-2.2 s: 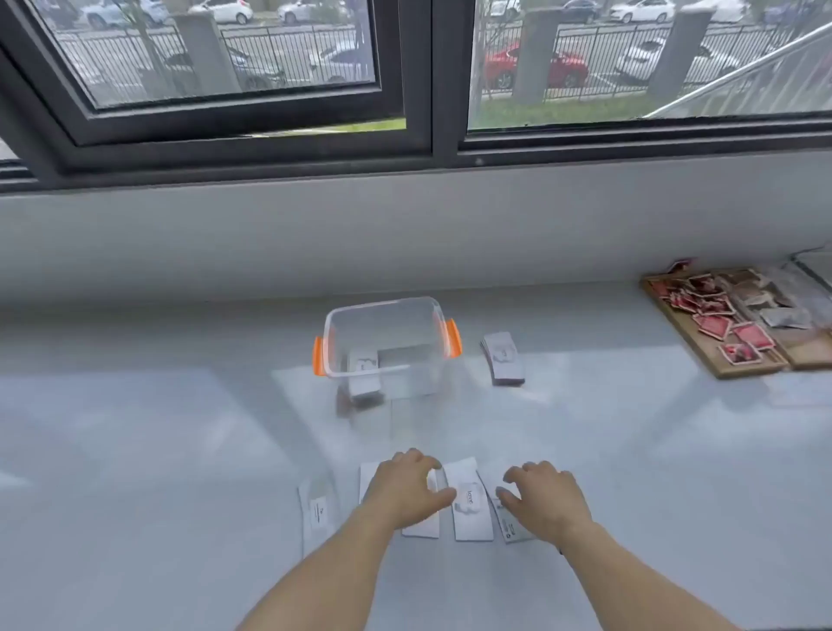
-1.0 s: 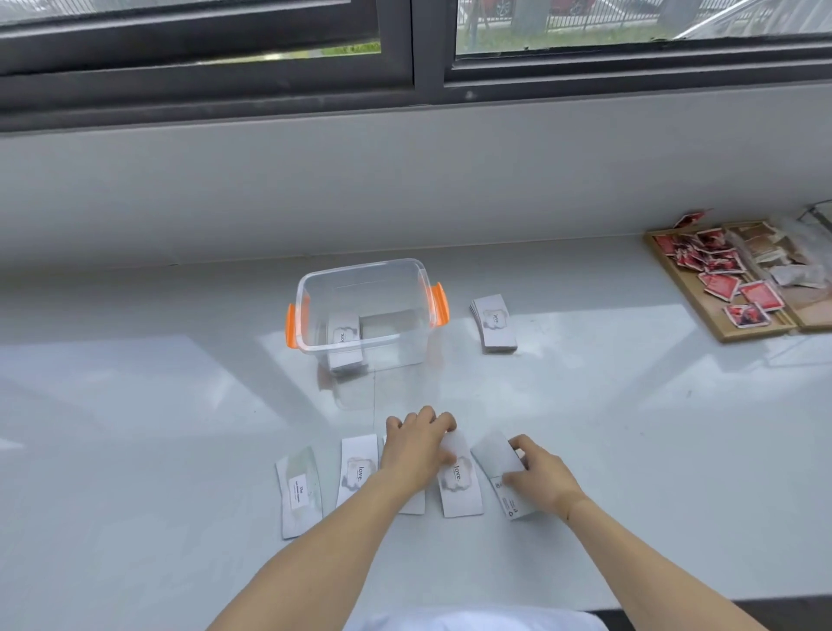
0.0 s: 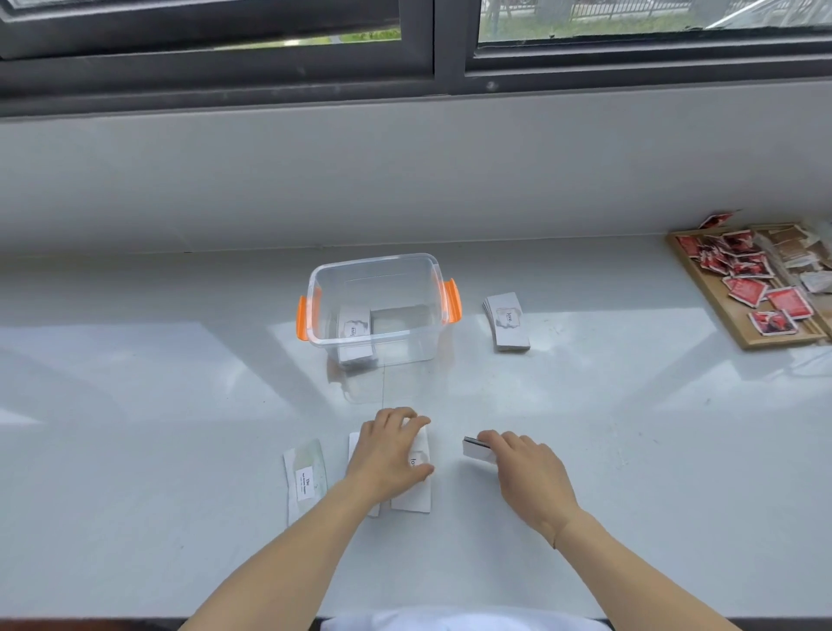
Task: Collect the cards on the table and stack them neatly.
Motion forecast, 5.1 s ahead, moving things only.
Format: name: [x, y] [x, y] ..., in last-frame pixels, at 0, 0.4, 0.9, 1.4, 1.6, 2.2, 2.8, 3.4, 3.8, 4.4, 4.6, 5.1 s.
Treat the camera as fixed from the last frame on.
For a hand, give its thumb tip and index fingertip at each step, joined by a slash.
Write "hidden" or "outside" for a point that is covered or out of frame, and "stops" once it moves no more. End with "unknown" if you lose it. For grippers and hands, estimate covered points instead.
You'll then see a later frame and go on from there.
white card with floral emblem: [412, 468] [410, 468] [417, 452] hidden hidden hidden hidden hidden hidden hidden hidden hidden
pale green card with white label: [306, 483] [306, 483] [306, 483] [306, 483] [306, 483] [306, 483] [306, 483] [306, 483] [306, 483] [306, 489] [310, 489] [402, 441]
left hand: [429, 464]/[426, 418] [401, 481]/[434, 443] [406, 423]/[414, 418] [466, 445]/[475, 450] [481, 472]/[492, 454] [371, 473]/[406, 435] [358, 458]/[375, 438] [447, 452]/[479, 448] [465, 477]/[496, 450] [285, 472]/[341, 447] [291, 486]/[326, 454] [378, 432]/[400, 421]
right hand: [521, 466]/[483, 438] [517, 472]/[487, 452] [518, 472]/[495, 455] [494, 469]/[492, 427] [498, 462]/[493, 443] [495, 462]/[488, 445] [492, 469]/[488, 445] [489, 487]/[493, 430] [494, 477]/[497, 448] [492, 470]/[485, 444] [492, 470]/[486, 445] [488, 479]/[492, 429]

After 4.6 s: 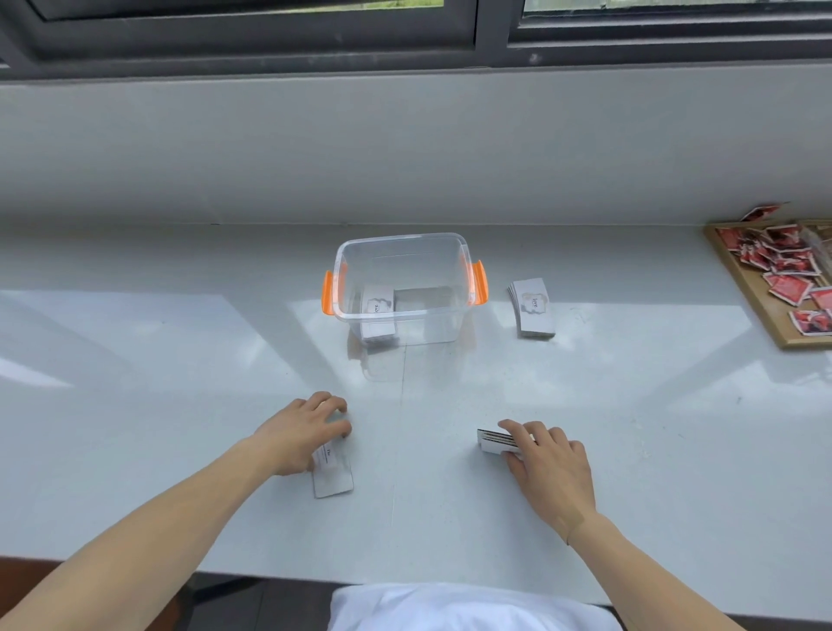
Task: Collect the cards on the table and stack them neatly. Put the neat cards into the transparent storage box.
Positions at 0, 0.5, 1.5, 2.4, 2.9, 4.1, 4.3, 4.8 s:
white card with floral emblem: [499, 446] [502, 450] [498, 458] [457, 465] [449, 461] [508, 422] [529, 385] [541, 302]
pale green card with white label: [330, 459] [423, 418] hidden hidden hidden hidden hidden hidden
left hand: [310, 456]/[346, 428] [398, 409]/[420, 400] [471, 459]/[483, 445] [439, 469]/[440, 454] [428, 468]/[429, 455] [486, 415]/[477, 395] [514, 396]/[510, 387] [528, 314]/[527, 306]
right hand: [511, 453]/[506, 429] [507, 461]/[513, 412] [509, 464]/[513, 452] [470, 471]/[468, 459] [463, 478]/[463, 464] [517, 420]/[526, 413] [538, 385]/[543, 382] [549, 302]/[549, 302]

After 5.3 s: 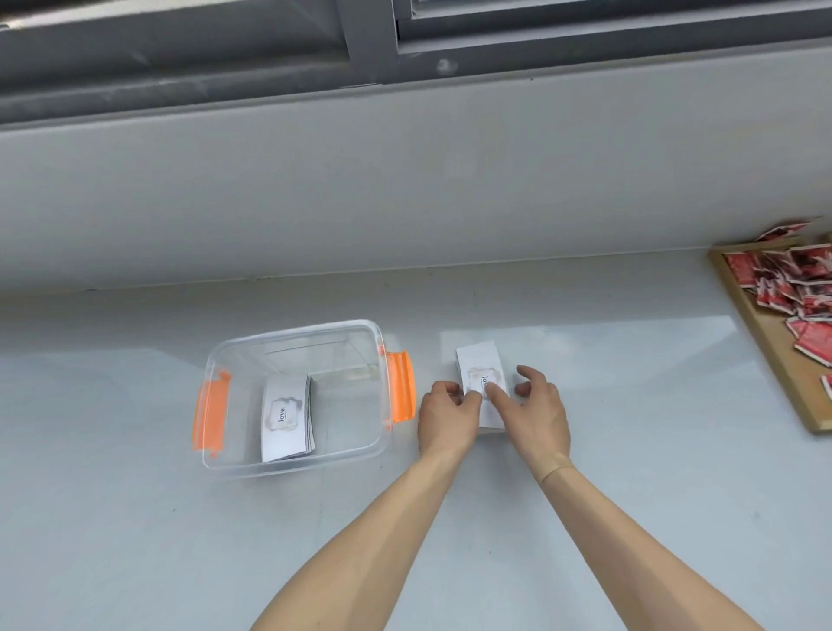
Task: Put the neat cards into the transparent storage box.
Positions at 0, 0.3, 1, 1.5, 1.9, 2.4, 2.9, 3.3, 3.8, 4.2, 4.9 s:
stack of white cards: [484, 389] [485, 391] [445, 550] outside [367, 623] [362, 620] [367, 621] [365, 621] [381, 626] [407, 625] [405, 628]
left hand: [472, 390]/[459, 389] [473, 397]/[468, 394] [416, 600]/[396, 530] outside/[352, 619] outside/[351, 595] outside/[308, 576] outside/[329, 579] [321, 610]/[330, 565] outside/[375, 579] stops
right hand: [491, 386]/[519, 369] [483, 397]/[514, 385] [457, 591]/[460, 552] outside outside/[378, 628] outside/[387, 630] outside/[387, 628] outside/[389, 627] outside/[388, 625] outside/[454, 563] outside/[439, 581]

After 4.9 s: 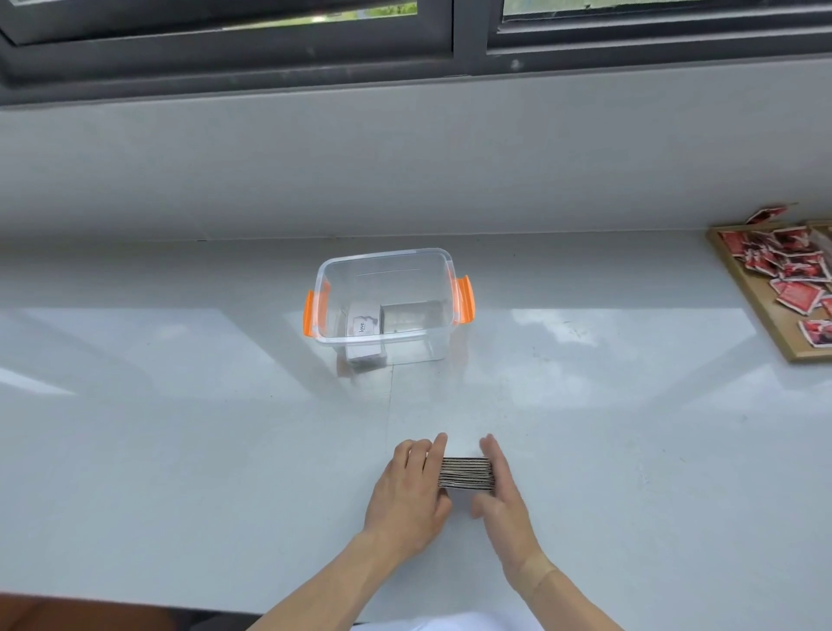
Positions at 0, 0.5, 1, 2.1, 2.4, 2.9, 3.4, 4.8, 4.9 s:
stack of white cards: [463, 474] [459, 477] [441, 476] [438, 489] [438, 489] [434, 480] [435, 470] [410, 307] [415, 312]
left hand: [439, 491]/[438, 435] [436, 495]/[436, 443] [415, 487]/[417, 459] [410, 506]/[414, 477] [409, 506]/[413, 478] [419, 498]/[406, 453] [428, 483]/[422, 467] [407, 302]/[401, 312] [414, 305]/[406, 319]
right hand: [480, 506]/[492, 438] [466, 507]/[467, 435] [451, 491]/[446, 462] [457, 506]/[452, 479] [451, 516]/[446, 474] [450, 496]/[446, 467] [438, 483]/[442, 472] [408, 292]/[425, 249] [410, 292]/[426, 248]

